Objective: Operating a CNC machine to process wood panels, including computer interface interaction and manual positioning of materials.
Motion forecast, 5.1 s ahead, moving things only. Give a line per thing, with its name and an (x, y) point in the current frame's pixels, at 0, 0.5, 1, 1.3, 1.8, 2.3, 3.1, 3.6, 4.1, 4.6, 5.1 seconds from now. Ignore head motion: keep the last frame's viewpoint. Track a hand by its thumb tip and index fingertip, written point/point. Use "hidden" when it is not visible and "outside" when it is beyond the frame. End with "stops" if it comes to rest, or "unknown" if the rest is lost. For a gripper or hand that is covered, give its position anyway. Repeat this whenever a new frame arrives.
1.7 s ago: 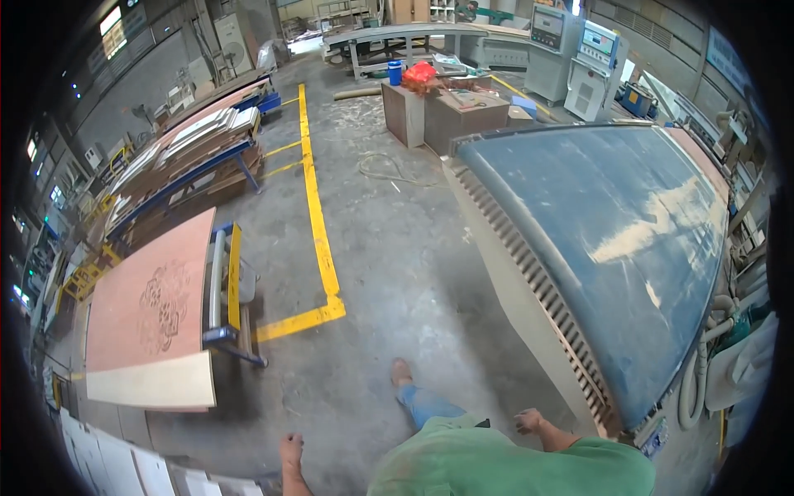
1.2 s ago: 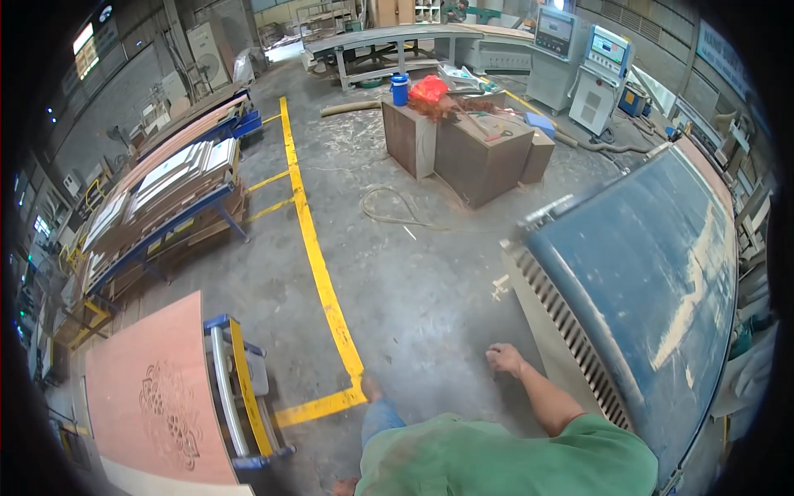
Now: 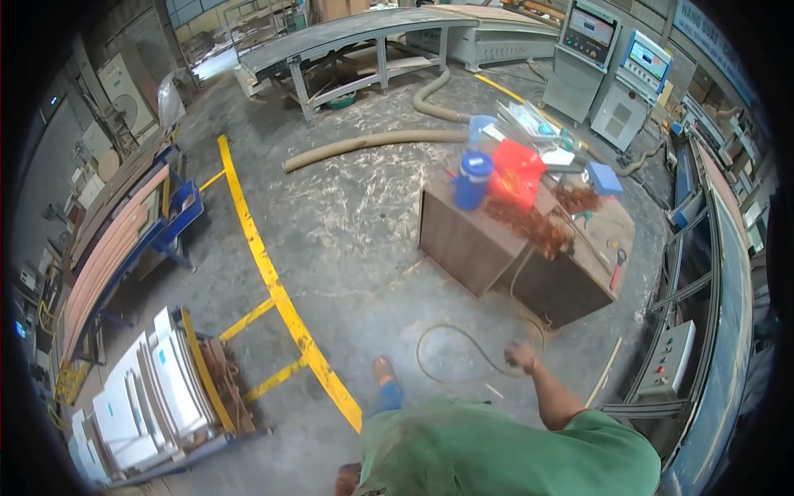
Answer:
left hand: (358, 467)/(358, 467) (252, 277)/(252, 281) (297, 207)/(294, 204) (292, 137)/(290, 142) (326, 127)/(326, 129) (367, 87)/(365, 92) (407, 67)/(406, 69) (444, 30)/(443, 31) (434, 22)/(431, 22) stops
right hand: (496, 359)/(495, 355) (422, 300)/(423, 305) (402, 204)/(404, 211) (398, 162)/(399, 167) (417, 120)/(417, 125) (435, 103)/(436, 111) (472, 69)/(471, 71) (477, 76)/(477, 80) (479, 44)/(480, 47) (461, 21)/(461, 20) (461, 21)/(462, 20)

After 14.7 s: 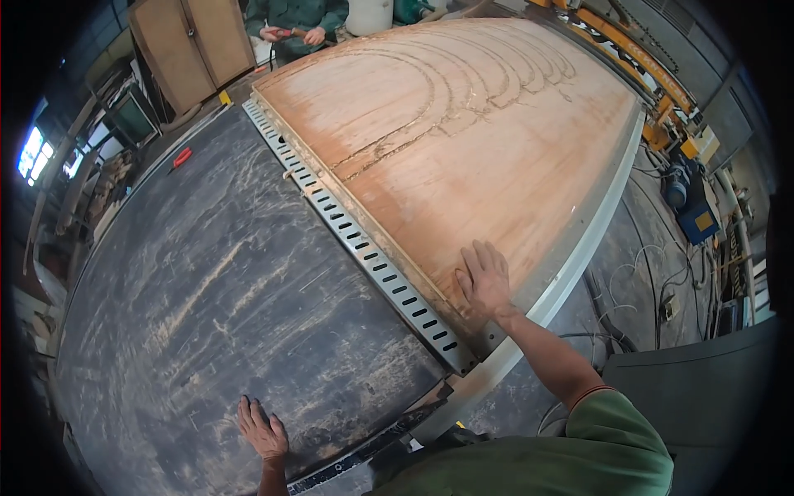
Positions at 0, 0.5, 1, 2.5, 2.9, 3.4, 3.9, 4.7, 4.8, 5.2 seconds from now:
left hand: (272, 416)/(253, 402) (271, 413)/(252, 400) (283, 424)/(273, 412) (597, 180)/(591, 170) (584, 162)/(571, 150) (572, 160)/(561, 152) (570, 160)/(559, 153) stops
right hand: (462, 273)/(467, 249) (504, 343)/(512, 324) (533, 468)/(533, 469) (640, 317)/(635, 320) (638, 180)/(635, 179) (605, 116)/(603, 109) stops

